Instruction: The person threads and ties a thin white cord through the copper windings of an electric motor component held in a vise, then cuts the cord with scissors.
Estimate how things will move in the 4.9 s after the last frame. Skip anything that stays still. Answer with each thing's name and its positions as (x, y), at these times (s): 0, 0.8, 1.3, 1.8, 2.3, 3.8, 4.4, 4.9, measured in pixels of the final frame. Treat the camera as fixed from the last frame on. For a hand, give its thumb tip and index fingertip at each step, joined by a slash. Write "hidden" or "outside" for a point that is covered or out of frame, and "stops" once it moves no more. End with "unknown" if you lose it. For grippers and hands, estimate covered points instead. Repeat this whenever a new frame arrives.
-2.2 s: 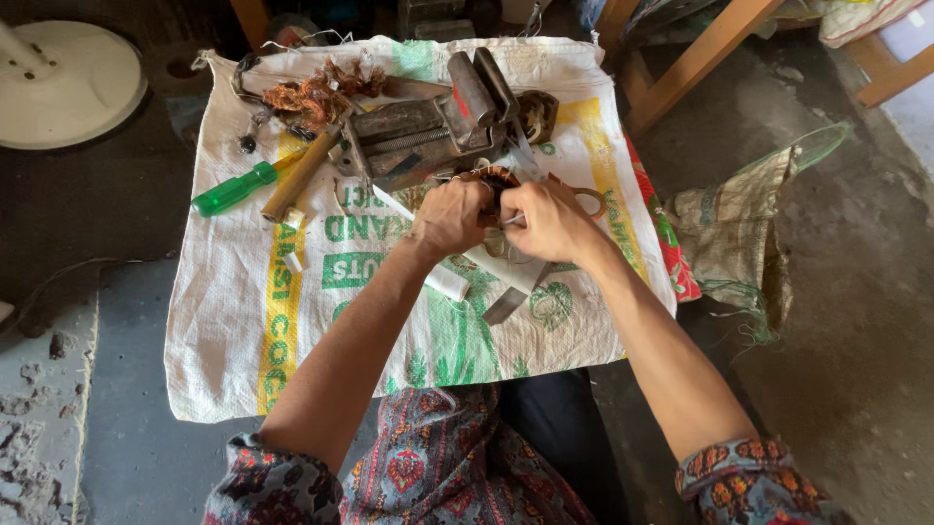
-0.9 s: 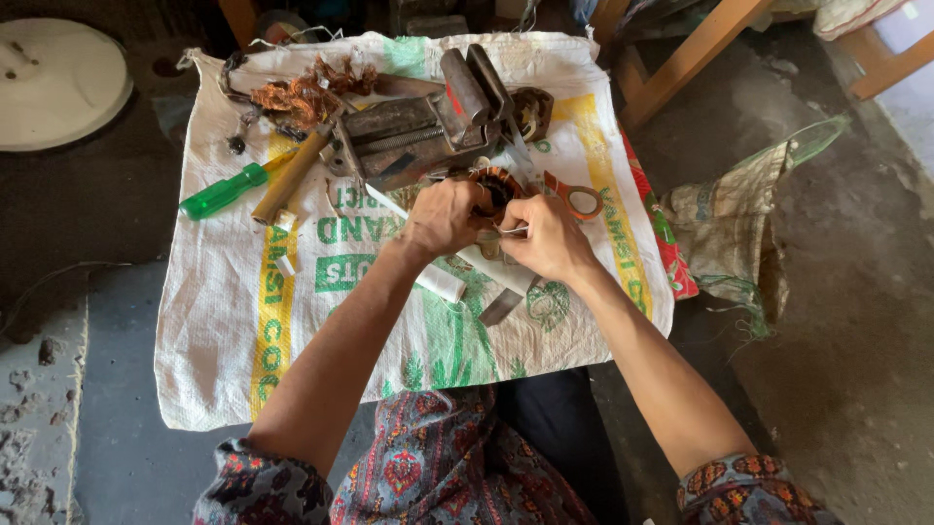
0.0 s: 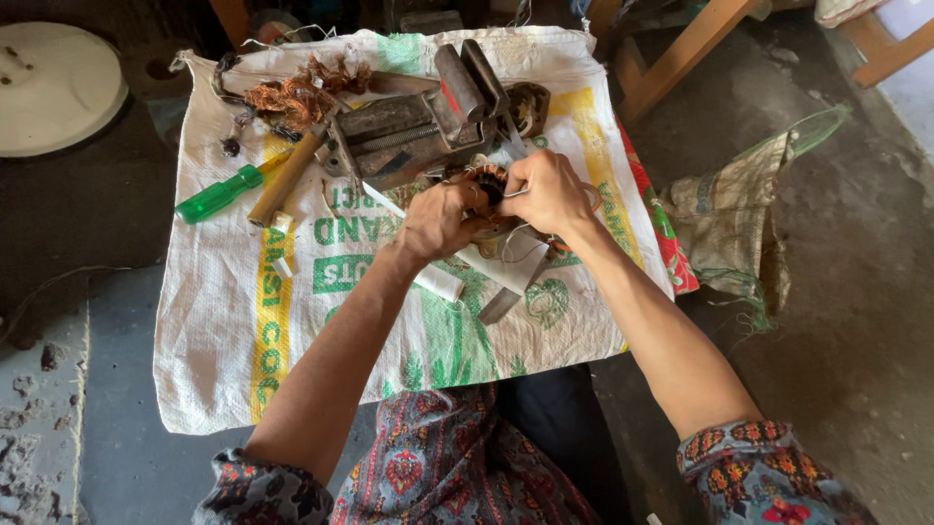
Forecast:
thin white cord: (515, 195) (490, 241) (500, 245) (504, 246) (495, 246) (486, 263) (490, 245) (484, 246)
left hand: (495, 222)/(478, 190) (488, 200)/(478, 190) (484, 207)/(487, 205) (478, 212)/(489, 204) (473, 222)/(480, 220) (481, 205)/(475, 188) (485, 216)/(479, 194) (474, 215)/(477, 201)
right hand: (506, 208)/(514, 197) (486, 229)/(492, 245) (511, 219)/(501, 195) (511, 220)/(512, 207) (527, 223)/(525, 174) (505, 238)/(535, 193) (537, 206)/(536, 192) (505, 191)/(527, 185)

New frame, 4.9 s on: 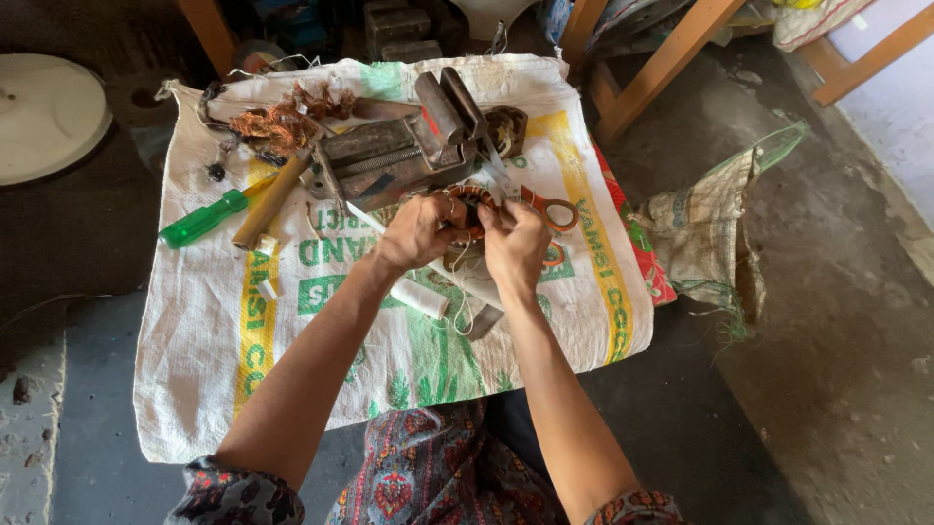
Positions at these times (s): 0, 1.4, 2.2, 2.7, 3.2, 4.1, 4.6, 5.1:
thin white cord: (463, 260) (493, 265) (474, 258) (486, 248) (529, 238) (494, 254) (485, 257) (463, 254)
right hand: (482, 207)/(503, 201) (525, 268)/(537, 238) (507, 263)/(511, 258) (516, 255)/(521, 256) (530, 270)/(541, 274) (499, 277)/(507, 280) (488, 276)/(497, 280) (478, 274)/(487, 273)

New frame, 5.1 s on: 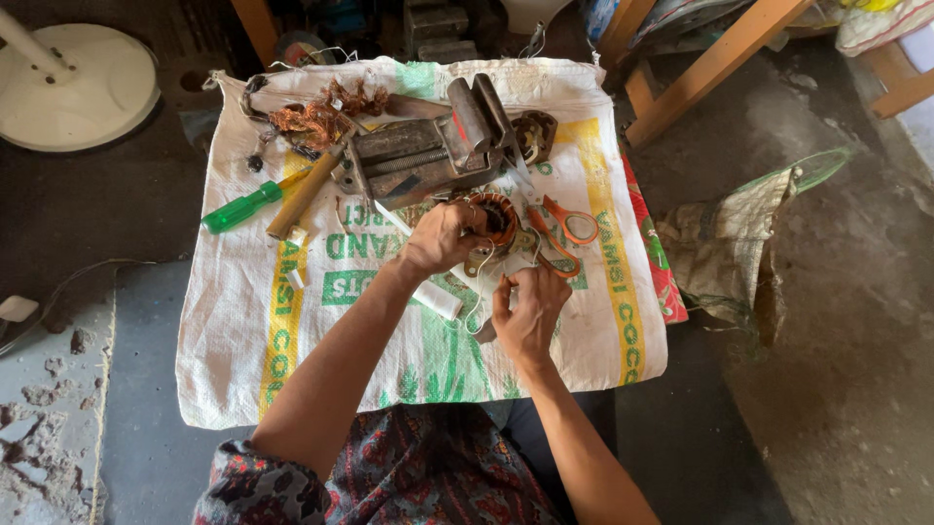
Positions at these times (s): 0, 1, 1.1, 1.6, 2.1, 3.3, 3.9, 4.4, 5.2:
thin white cord: (489, 262) (487, 269) (485, 267) (486, 266) (488, 265) (485, 266) (521, 220) (486, 256) (496, 257)
right hand: (502, 284)/(512, 283) (492, 220)/(483, 217) (498, 224)/(493, 232) (488, 229)/(499, 224) (477, 227)/(492, 227) (490, 257)/(507, 255) (621, 154)/(636, 152) (477, 265)/(504, 259) (503, 256)/(504, 238)

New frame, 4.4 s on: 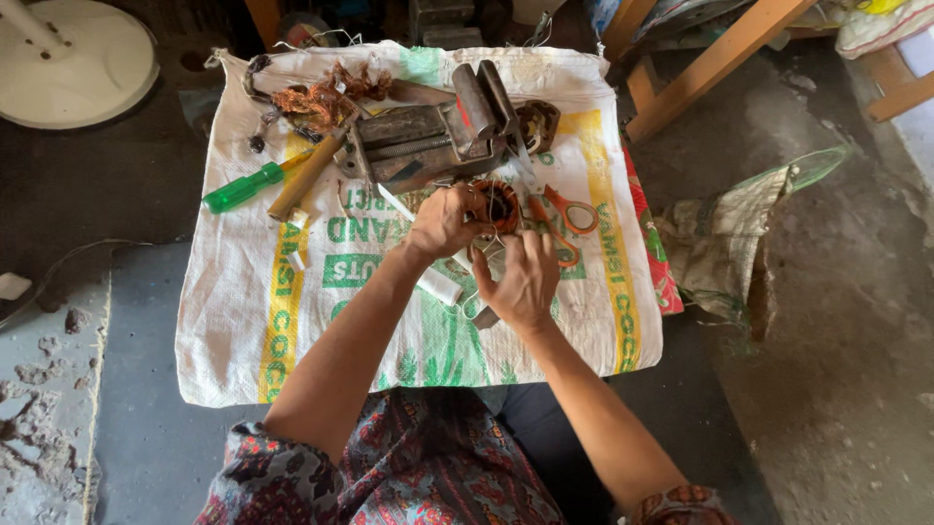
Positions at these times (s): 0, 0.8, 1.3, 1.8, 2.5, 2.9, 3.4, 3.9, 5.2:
right hand: (480, 249)/(507, 244) (505, 240)/(507, 223) (493, 256)/(500, 238) (495, 250)/(495, 252) (499, 256)/(481, 237) (490, 246)/(490, 245) (488, 241)/(479, 234) (498, 233)/(494, 231) (553, 185)/(530, 172)

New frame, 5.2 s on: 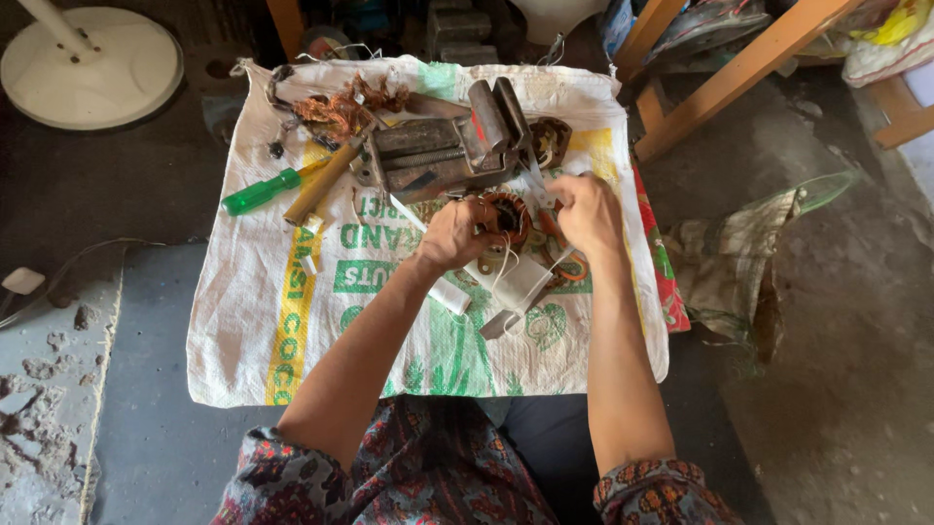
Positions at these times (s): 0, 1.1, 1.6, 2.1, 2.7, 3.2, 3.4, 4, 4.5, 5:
thin white cord: (512, 258) (531, 272) (621, 232) (523, 251) (533, 253) (538, 240) (534, 241) (579, 220) (539, 243) (527, 245)
right hand: (567, 202)/(545, 188) (543, 281)/(549, 277) (743, 226)/(759, 228) (565, 225)/(559, 205) (535, 244)/(533, 254) (567, 206)/(565, 214) (540, 257)/(555, 237) (640, 191)/(640, 189) (566, 216)/(578, 186) (521, 251)/(536, 232)

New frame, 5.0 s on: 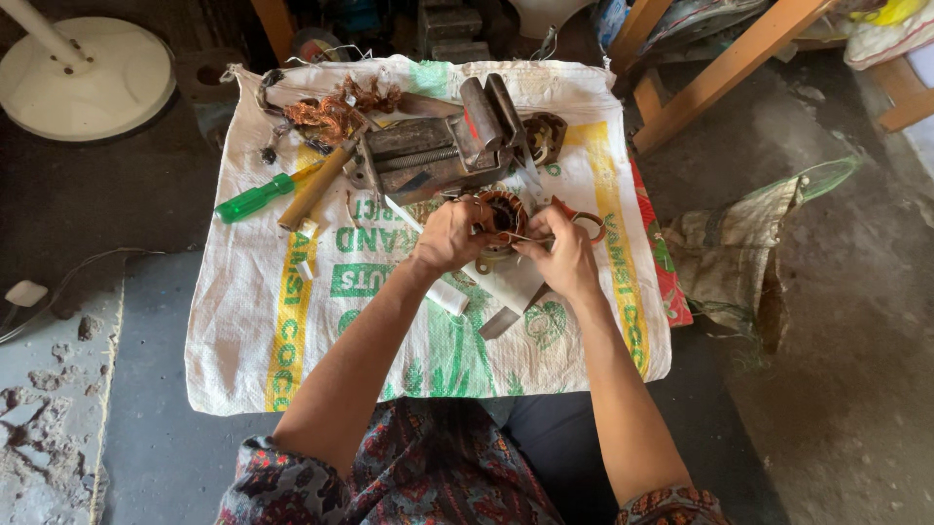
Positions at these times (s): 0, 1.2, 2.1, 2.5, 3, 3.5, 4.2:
thin white cord: (522, 239) (505, 221) (522, 228) (515, 219) (519, 232) (530, 224) hidden
left hand: (493, 234)/(488, 221) (517, 247)/(505, 226) (503, 250)/(499, 235) (516, 237)/(496, 208) (504, 241)/(498, 214) (508, 250)/(506, 225) (512, 245)/(508, 227)
right hand: (517, 246)/(531, 226) (493, 178)/(500, 204) (513, 169)/(525, 196) (519, 168)/(527, 192) (519, 244)/(521, 275) (541, 163)/(549, 188) (518, 217)/(528, 220)

